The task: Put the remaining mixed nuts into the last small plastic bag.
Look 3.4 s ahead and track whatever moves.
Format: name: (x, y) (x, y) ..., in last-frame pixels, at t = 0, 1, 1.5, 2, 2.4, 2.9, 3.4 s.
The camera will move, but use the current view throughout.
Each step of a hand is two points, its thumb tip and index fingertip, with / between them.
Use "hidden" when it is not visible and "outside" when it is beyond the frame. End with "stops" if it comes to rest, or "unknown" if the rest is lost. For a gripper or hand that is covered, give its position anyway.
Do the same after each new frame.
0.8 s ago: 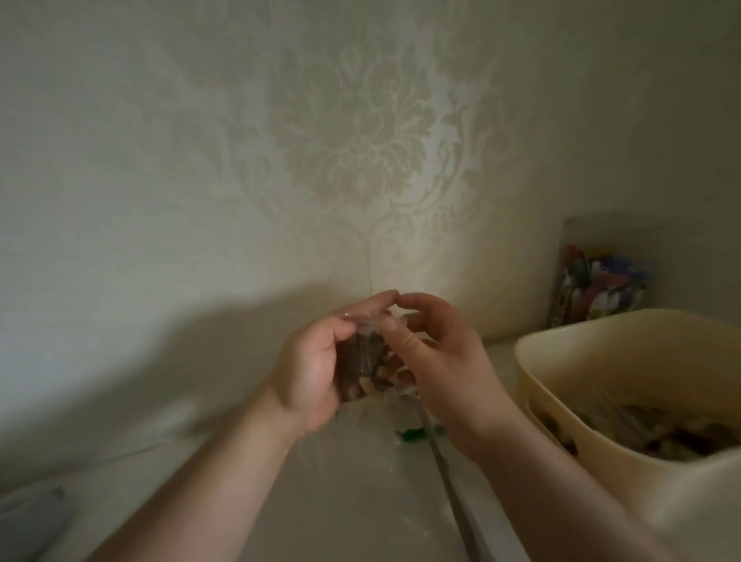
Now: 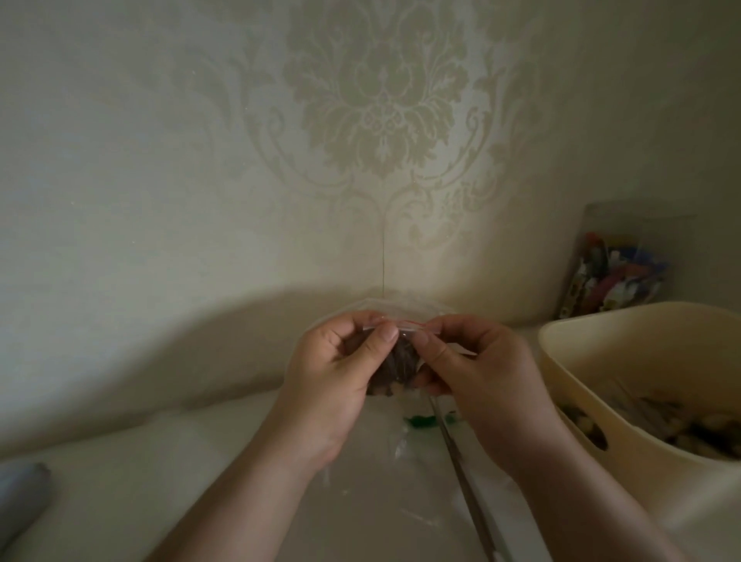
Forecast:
small clear zip bag of mixed nuts: (397, 358) (394, 362) (395, 367) (401, 373) (403, 371) (401, 376) (462, 319)
left hand: (398, 325)/(400, 324) (378, 328)/(387, 329) (380, 331)/(382, 327) (384, 338)/(394, 342) (392, 334)/(394, 329) (390, 333)/(402, 336) (480, 338)/(464, 305)
right hand: (417, 337)/(416, 336) (419, 336)/(421, 340) (413, 340)/(414, 346) (410, 342)/(413, 349) (417, 336)/(414, 343) (408, 339)/(408, 342) (488, 288)/(489, 298)

